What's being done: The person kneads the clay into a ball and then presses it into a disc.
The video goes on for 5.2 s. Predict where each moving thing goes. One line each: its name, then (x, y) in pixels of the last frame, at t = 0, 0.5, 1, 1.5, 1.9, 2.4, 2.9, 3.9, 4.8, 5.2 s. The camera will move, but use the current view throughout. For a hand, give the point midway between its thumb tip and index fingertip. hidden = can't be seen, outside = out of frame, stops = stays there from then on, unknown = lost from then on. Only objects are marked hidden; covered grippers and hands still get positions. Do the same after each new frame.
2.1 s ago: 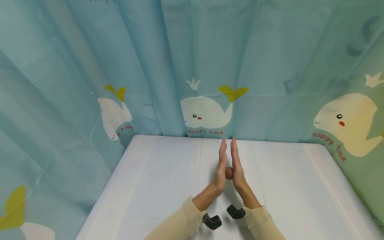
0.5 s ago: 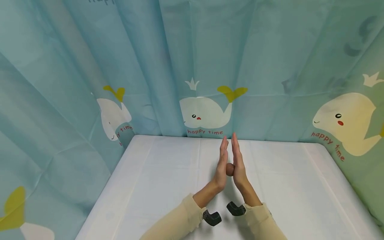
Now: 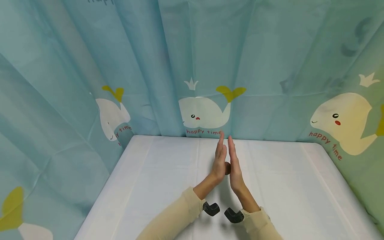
left hand: (224, 139) (226, 142) (227, 147) (221, 138) (225, 145) (222, 140) (220, 139) (219, 136) (220, 138) (225, 144)

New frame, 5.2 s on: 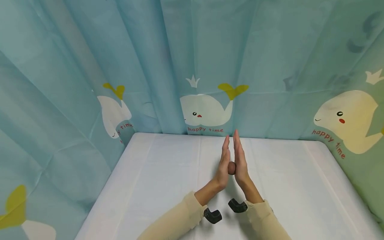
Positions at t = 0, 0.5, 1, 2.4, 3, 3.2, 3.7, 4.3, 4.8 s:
left hand: (228, 142) (221, 135) (226, 140) (226, 141) (225, 136) (228, 141) (223, 136) (226, 141) (224, 136)
right hand: (238, 138) (230, 146) (235, 142) (233, 139) (234, 142) (238, 139) (234, 143) (237, 138) (233, 142)

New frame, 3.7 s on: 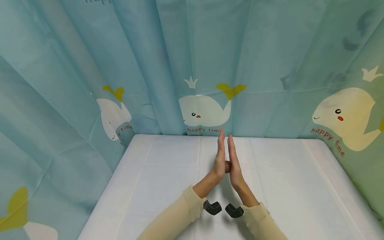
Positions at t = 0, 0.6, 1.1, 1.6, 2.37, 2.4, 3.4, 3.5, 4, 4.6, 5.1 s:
left hand: (221, 135) (224, 141) (223, 136) (226, 143) (224, 140) (223, 139) (219, 135) (218, 134) (226, 141) (224, 140) unknown

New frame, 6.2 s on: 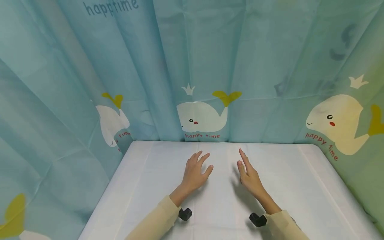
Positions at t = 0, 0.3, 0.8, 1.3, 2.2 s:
left hand: (211, 160) (204, 162) (194, 165) (192, 163) (190, 155)
right hand: (239, 155) (245, 161) (254, 169) (254, 167) (249, 164)

